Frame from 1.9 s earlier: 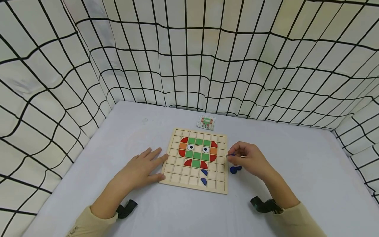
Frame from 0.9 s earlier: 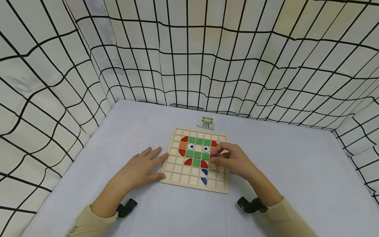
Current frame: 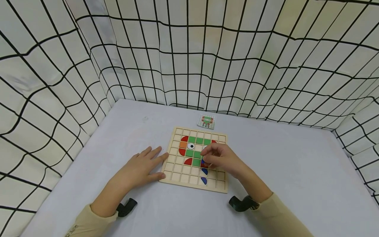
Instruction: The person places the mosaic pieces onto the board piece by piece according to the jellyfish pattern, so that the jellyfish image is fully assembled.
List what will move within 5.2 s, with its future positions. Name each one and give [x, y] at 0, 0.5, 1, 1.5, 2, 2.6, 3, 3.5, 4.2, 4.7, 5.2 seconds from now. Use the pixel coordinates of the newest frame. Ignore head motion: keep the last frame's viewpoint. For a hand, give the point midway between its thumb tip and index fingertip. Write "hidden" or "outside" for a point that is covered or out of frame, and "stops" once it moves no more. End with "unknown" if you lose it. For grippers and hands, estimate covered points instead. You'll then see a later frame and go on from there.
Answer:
blue semicircle mosaic piece: [203, 162] [197, 169] [194, 173] stops
right hand: [195, 156] [189, 164] [186, 168] [185, 168] [188, 167] [184, 168] [196, 159] [220, 151] [230, 159] [230, 166] [231, 168]

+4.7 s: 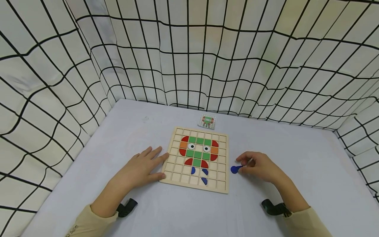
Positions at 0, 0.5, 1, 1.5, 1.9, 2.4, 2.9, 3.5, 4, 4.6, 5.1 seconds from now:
blue semicircle mosaic piece: [240, 167] [240, 167] [240, 166] [237, 161] [231, 160] [224, 161] [213, 166] [196, 175] [192, 181] stops
right hand: [230, 167] [231, 169] [232, 166] [227, 161] [223, 159] [215, 156] [205, 161] [189, 173] [184, 177] [187, 174] [201, 167]

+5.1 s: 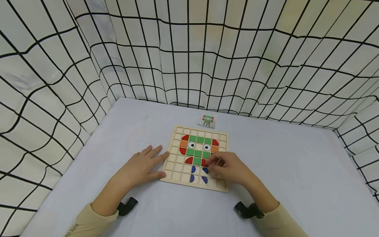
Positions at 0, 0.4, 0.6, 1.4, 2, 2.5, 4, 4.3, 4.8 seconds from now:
blue semicircle mosaic piece: [236, 169] [236, 169] [236, 169] [234, 169] [236, 169] [228, 166] [193, 166] [188, 170] [185, 170]
right hand: [201, 166] [223, 158] [226, 158] [227, 169] [229, 170] [221, 164] [187, 163] [181, 166] [178, 166]

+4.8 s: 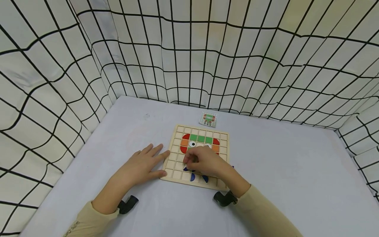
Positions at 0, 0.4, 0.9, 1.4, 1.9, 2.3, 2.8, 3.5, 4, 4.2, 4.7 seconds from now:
blue semicircle mosaic piece: [233, 167] [233, 167] [233, 167] [233, 167] [233, 167] [233, 167] [232, 170] [234, 169] [235, 169] [230, 167] [218, 168]
right hand: [179, 165] [180, 165] [181, 167] [181, 168] [202, 154] [222, 153] [223, 165] [225, 170] [223, 170] [221, 167] [212, 163]

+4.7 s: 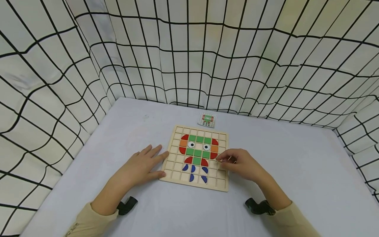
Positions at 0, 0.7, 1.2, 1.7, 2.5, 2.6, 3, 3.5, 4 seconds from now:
blue semicircle mosaic piece: [215, 168] [197, 170] [183, 174] [179, 178] [188, 174] [188, 177] [184, 178] stops
right hand: [211, 163] [191, 168] [177, 172] [173, 176] [181, 172] [180, 175] [178, 176] [185, 177] [200, 160]

